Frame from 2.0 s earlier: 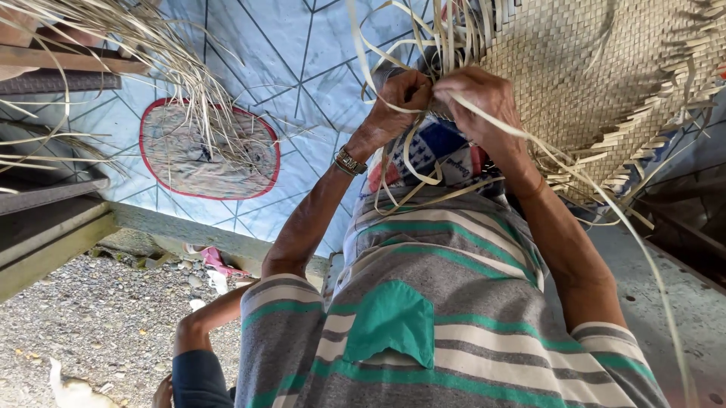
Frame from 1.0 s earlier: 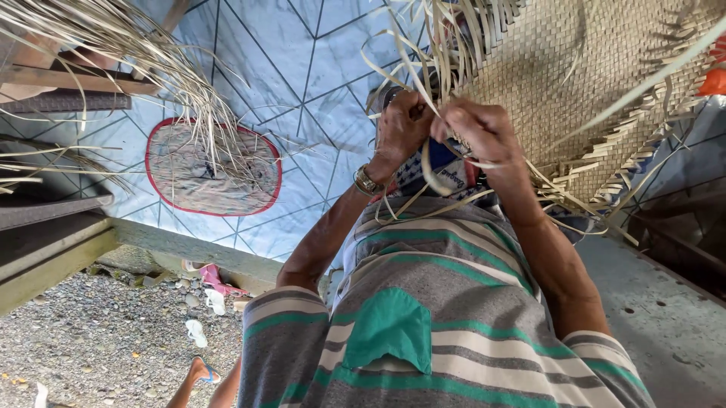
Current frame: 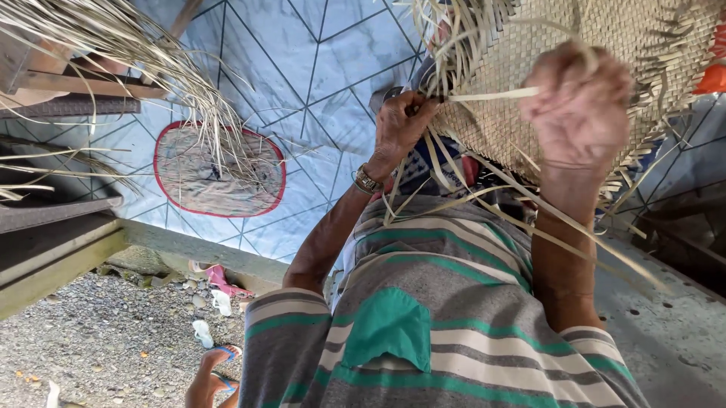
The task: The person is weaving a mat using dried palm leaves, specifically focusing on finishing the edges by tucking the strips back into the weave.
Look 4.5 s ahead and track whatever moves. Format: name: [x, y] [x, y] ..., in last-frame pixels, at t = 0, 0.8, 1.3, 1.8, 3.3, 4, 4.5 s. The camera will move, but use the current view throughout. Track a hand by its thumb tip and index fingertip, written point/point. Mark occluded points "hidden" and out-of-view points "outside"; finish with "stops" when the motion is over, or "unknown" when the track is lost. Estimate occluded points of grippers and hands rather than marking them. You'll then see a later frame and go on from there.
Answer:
woven palm leaf mat: [567, 79] [572, 94] [575, 97] [574, 97] [569, 86] [574, 88] [568, 90]
dried palm leaf strip: [499, 95] [425, 102] [427, 126] [437, 132] [451, 94] [503, 154] [481, 127]
left hand: [434, 105]/[425, 110] [419, 112]/[418, 112] [419, 114]/[422, 112] [428, 106]/[425, 110] [430, 110]/[432, 107] [441, 106]/[432, 110] [430, 105]/[433, 111]
right hand: [564, 93]/[564, 86] [435, 99]/[431, 91] [431, 120]/[441, 116] [430, 125]/[439, 123] [445, 103]/[446, 103] [470, 107]/[469, 104] [459, 113]/[455, 112]

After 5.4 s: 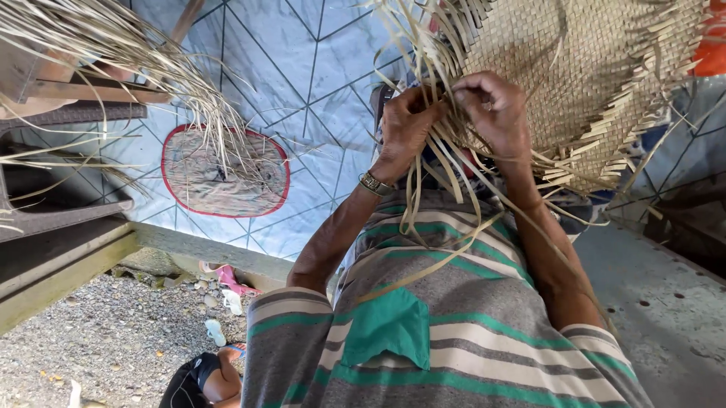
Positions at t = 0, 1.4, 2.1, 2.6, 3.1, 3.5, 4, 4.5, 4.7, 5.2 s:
woven palm leaf mat: [567, 82] [544, 78] [565, 81] [564, 75] [553, 62] [537, 57] [558, 78] [564, 89] [566, 91] [562, 101]
dried palm leaf strip: [454, 102] [549, 100] [477, 48] [490, 61] [556, 90] [557, 91] [435, 93] [448, 90] [450, 92] [459, 96]
left hand: [441, 110]/[436, 101] [424, 99]/[419, 94] [435, 100]/[431, 98] [442, 94]/[431, 102] [455, 108]/[436, 100] [443, 89]/[428, 81] [433, 104]/[424, 110] [437, 107]/[427, 105] [437, 118]/[428, 112] [423, 109]/[426, 106]
right hand: [461, 94]/[461, 87] [667, 127]/[660, 107] [450, 79]/[450, 72] [447, 121]/[442, 121] outside [568, 26]/outside [454, 102]/[448, 89] [441, 125]/[446, 103] [443, 120]/[449, 100] [456, 122]/[451, 107]

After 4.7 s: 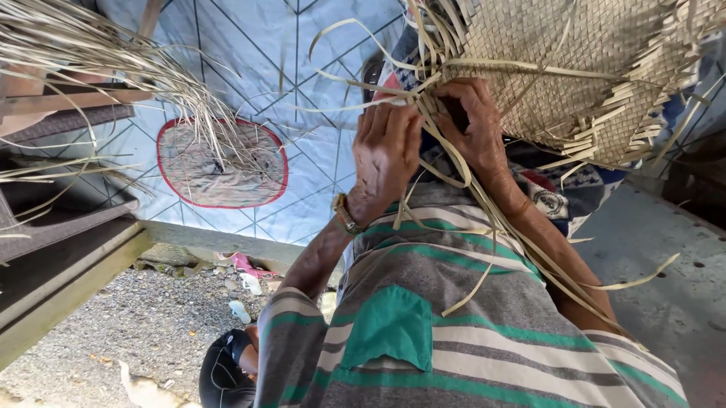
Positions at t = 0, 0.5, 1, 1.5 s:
woven palm leaf mat: [561, 68] [560, 78] [562, 87] [566, 92]
dried palm leaf strip: [437, 79] [448, 81] [531, 195] [550, 126]
left hand: [423, 110]/[414, 103] [411, 97]/[414, 95] [417, 102]/[421, 96] [419, 103]/[411, 103]
right hand: [433, 109]/[436, 87] [447, 109]/[440, 94] [428, 100]/[428, 97] [424, 85]/[426, 85]

